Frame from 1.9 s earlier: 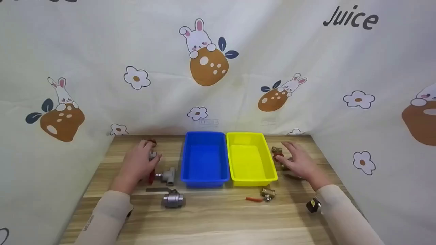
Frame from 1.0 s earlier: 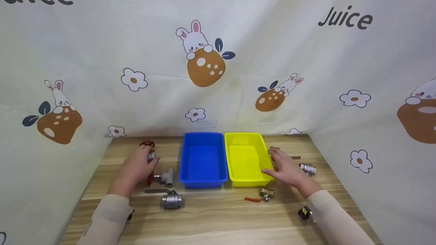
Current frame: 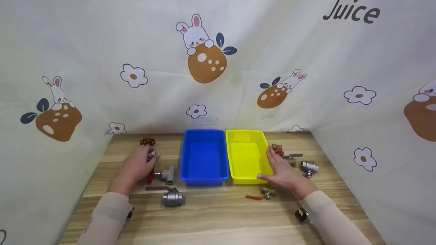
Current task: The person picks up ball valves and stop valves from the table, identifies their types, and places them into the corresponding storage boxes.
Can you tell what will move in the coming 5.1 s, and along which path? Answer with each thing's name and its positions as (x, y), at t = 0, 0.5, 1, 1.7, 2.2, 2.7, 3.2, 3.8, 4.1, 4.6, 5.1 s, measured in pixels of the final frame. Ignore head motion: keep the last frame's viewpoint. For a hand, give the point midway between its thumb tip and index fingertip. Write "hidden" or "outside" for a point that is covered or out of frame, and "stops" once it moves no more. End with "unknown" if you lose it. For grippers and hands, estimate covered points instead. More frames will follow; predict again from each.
silver metal stop valve with red handwheel: (149, 150) (149, 150) (149, 149) (150, 148) (151, 149) (151, 148) (152, 148) (152, 148) (153, 147) (156, 145) (157, 143)

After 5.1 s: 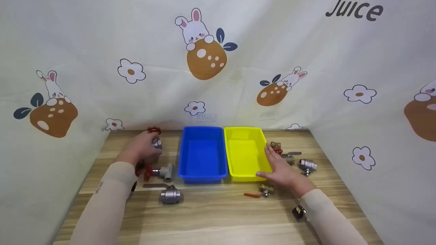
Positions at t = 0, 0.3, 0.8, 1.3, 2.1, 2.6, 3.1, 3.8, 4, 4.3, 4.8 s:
silver metal stop valve with red handwheel: (155, 140) (157, 138) (161, 135) (167, 134) (181, 131) (188, 131) (193, 130) (200, 130) (201, 130) (203, 131) (206, 132)
left hand: (158, 146) (160, 145) (164, 142) (170, 141) (184, 139) (192, 139) (197, 139) (204, 139) (205, 139) stops

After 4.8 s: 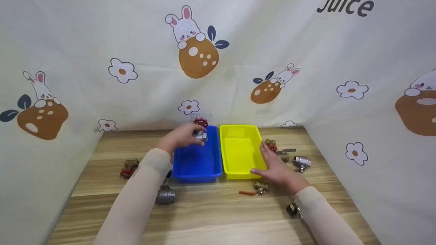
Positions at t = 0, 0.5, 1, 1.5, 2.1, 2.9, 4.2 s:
silver metal stop valve with red handwheel: (200, 131) (202, 133) (204, 134) (207, 134) (208, 136) (209, 139) (209, 143)
left hand: (202, 140) (203, 142) (206, 142) (208, 142) (209, 144) (210, 147) (209, 150)

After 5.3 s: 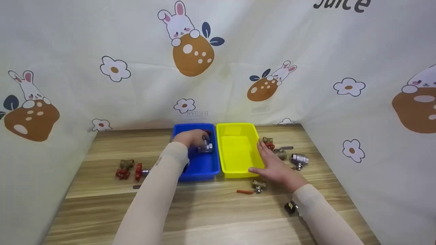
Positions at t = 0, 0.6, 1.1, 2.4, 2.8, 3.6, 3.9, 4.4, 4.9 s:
gray plastic stop valve with red handle: (143, 171) (143, 171) (143, 171) (143, 171) (154, 174) (155, 174) (156, 175) stops
left hand: (205, 147) (202, 142) (182, 136) (148, 168) (150, 174) (150, 171) (151, 171) (153, 171) (156, 171)

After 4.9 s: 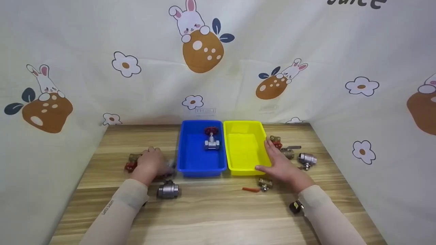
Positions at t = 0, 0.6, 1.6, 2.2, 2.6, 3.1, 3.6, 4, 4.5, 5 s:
gray plastic stop valve with red handle: (166, 165) (166, 161) (167, 144) (173, 141) (181, 138) (186, 135) (193, 132) (195, 131) stops
left hand: (163, 166) (162, 162) (165, 143) (174, 142) (181, 140) (187, 136) (193, 132) (196, 132) stops

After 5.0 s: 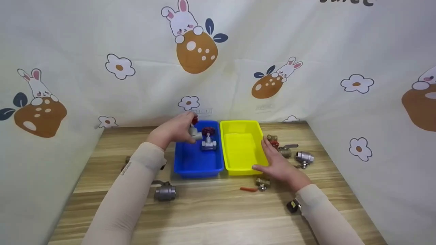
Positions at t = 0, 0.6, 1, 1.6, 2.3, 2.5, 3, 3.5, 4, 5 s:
gray plastic stop valve with red handle: (194, 130) (197, 129) (197, 129) (197, 135) (197, 141) (197, 141) (196, 143) stops

